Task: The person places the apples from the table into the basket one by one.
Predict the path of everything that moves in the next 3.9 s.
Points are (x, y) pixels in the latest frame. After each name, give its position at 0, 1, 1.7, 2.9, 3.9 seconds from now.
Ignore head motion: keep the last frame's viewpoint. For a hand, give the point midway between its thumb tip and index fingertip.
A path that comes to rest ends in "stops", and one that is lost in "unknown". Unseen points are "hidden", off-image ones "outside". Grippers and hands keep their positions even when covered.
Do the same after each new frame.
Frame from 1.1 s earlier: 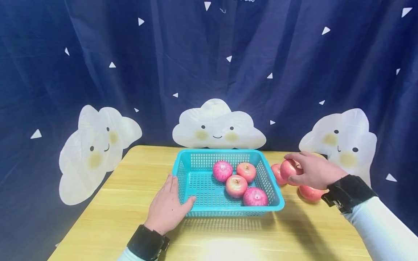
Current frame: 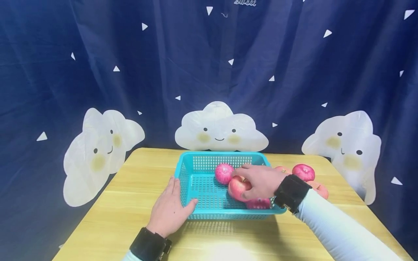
light red apple: (239, 188) (226, 198) (226, 201) stops
right hand: (236, 189) (225, 200) (222, 203) (229, 197) (257, 177)

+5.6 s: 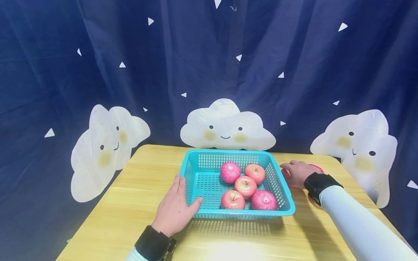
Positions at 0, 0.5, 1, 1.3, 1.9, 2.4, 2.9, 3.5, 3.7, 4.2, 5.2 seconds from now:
light red apple: (287, 175) (287, 175) (287, 176) (288, 177) (290, 170) (276, 165) (257, 164) (228, 174) (222, 178) (217, 184) (216, 188)
right hand: (283, 177) (284, 178) (284, 181) (285, 182) (287, 171) (273, 166) (255, 163) (226, 174) (219, 179) (212, 184) (211, 189)

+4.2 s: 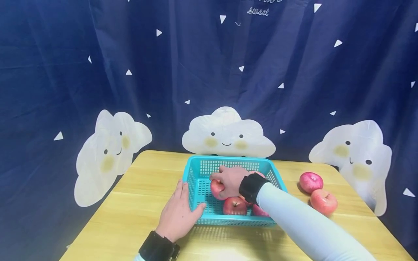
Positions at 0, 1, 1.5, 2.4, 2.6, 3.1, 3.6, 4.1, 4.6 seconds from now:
right hand: (214, 189) (213, 194) (215, 190) (247, 177) (257, 174) (286, 178) (306, 187) (315, 194) (314, 193)

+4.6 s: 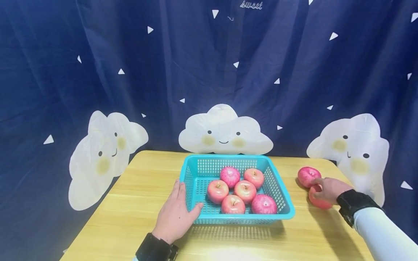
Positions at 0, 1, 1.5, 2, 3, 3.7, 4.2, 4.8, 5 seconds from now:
light red apple: (321, 196) (311, 189) (301, 170) (277, 164) (225, 163) (208, 170) (207, 172) (203, 176) (202, 177)
right hand: (312, 190) (305, 187) (296, 169) (271, 161) (219, 162) (202, 169) (200, 172) (197, 180) (198, 180)

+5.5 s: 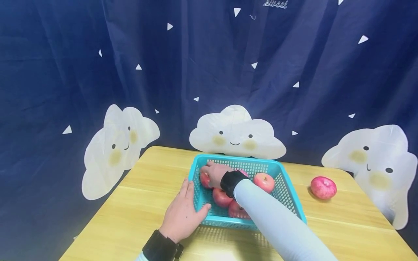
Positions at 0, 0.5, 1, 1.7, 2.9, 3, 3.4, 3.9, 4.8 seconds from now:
right hand: (203, 179) (207, 179) (227, 170) (272, 164) (312, 180) (314, 181) (316, 183) (315, 184) (315, 189)

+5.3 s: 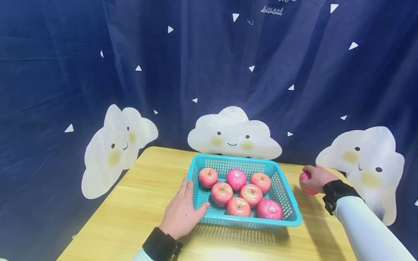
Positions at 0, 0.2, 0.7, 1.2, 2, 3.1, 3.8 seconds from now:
dark pink onion-like apple: (310, 183) (303, 176) (286, 165) (258, 169) (225, 184) (206, 200) (203, 205)
right hand: (303, 178) (296, 173) (280, 166) (251, 170) (219, 185) (202, 203) (201, 207)

